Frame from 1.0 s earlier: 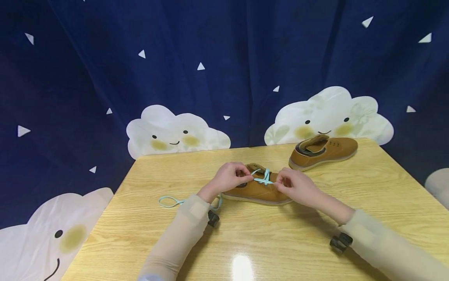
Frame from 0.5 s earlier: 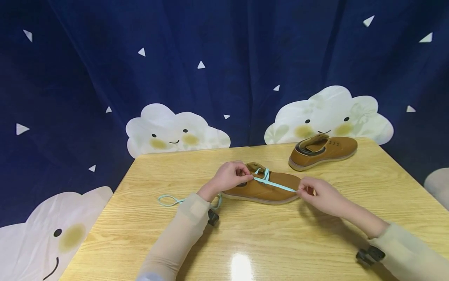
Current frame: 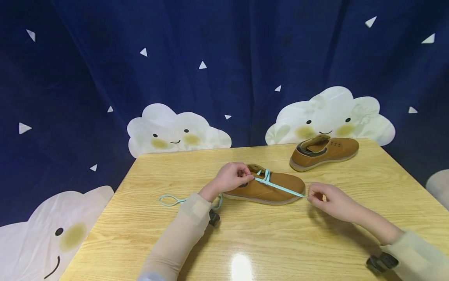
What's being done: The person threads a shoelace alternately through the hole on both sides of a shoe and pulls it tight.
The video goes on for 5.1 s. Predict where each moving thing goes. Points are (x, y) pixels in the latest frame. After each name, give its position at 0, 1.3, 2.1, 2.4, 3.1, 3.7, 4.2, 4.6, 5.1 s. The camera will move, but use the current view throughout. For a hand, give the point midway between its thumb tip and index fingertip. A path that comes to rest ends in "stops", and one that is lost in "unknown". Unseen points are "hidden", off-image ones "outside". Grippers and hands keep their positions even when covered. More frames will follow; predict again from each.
light blue shoelace: (270, 183) (265, 183) (265, 183) (265, 183) (265, 183) (263, 182) stops
left hand: (253, 178) (253, 179) (253, 179) (254, 178) (229, 173) (228, 189) (221, 174) (206, 155) (226, 159)
right hand: (312, 200) (305, 198) (269, 168) (267, 172) stops

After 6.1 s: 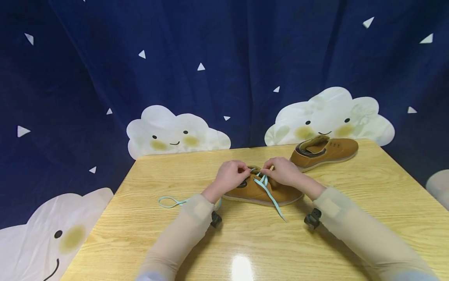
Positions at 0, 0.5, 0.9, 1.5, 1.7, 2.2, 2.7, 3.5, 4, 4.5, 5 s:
right hand: (264, 172) (263, 172) (263, 172) (261, 166) (260, 167) (260, 167) (268, 166) (306, 152) (325, 149) (324, 151) (303, 169)

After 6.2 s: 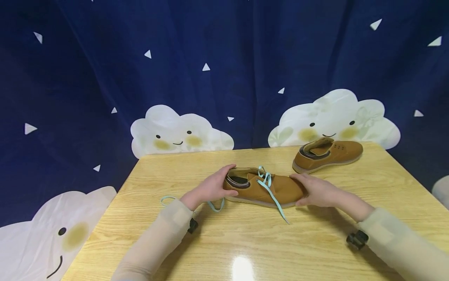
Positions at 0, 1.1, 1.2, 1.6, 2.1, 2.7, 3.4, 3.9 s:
brown leather shoe: (264, 190) (247, 173) (247, 172) stops
left hand: (239, 178) (225, 166) (225, 165) (224, 162) (223, 162) (240, 161) (266, 162) (280, 158)
right hand: (293, 189) (275, 169) (274, 168) (273, 166) (282, 152) (324, 140) (333, 150) (331, 150)

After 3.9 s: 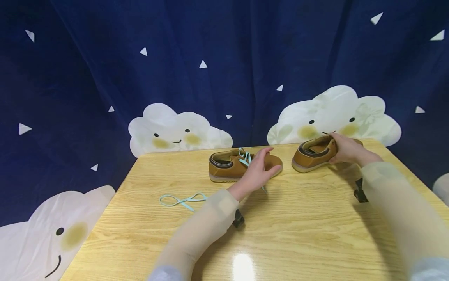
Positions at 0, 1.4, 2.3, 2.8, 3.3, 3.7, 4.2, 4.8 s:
brown leather shoe: (326, 153) (333, 157) (333, 159) (333, 159) (333, 159) (333, 160) (335, 163) (329, 170)
left hand: (279, 156) (308, 156) (312, 163) (313, 166) (313, 168) (313, 167) (313, 167) (304, 170)
right hand: (331, 148) (335, 159) (336, 160) (338, 157) (338, 158) (339, 160) (343, 164) (343, 172)

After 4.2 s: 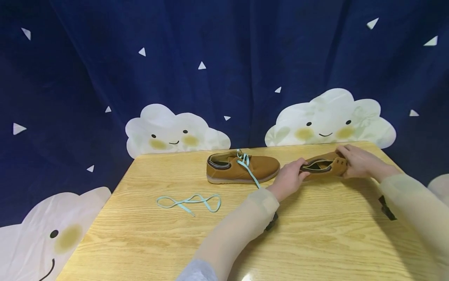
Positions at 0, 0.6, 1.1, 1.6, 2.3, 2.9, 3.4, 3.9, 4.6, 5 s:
brown leather shoe: (332, 165) (326, 171) (313, 178) (284, 196) (267, 198) (265, 193) stops
light blue shoelace: (189, 202) (189, 202) (189, 202) (189, 202) (189, 202) (189, 202) (189, 202) (189, 202) (189, 202) (186, 211)
left hand: (311, 169) (302, 171) (283, 175) (255, 189) (239, 193) (235, 185) (219, 179) (187, 187) (191, 217) (190, 218)
right hand: (340, 166) (340, 174) (324, 180) (297, 195) (281, 198) (277, 194) (276, 193) stops

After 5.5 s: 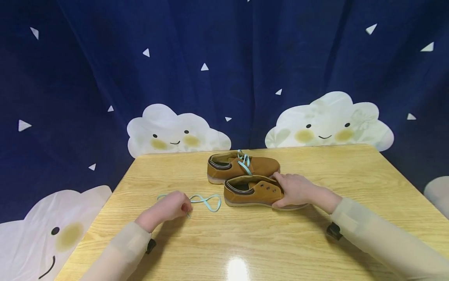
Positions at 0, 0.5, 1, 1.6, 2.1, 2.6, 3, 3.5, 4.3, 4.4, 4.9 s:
light blue shoelace: (196, 201) (195, 202) (195, 204) (205, 203) (236, 223) (244, 226) (245, 225) (246, 225) (247, 224) stops
left hand: (189, 211) (187, 213) (193, 203) (217, 189) (257, 199) (275, 200) (278, 200) (276, 199) (278, 195) stops
right hand: (274, 193) (273, 192) (274, 190) (282, 190) (281, 194) (281, 194) (281, 194) (282, 194) (283, 187) (283, 187) (278, 191)

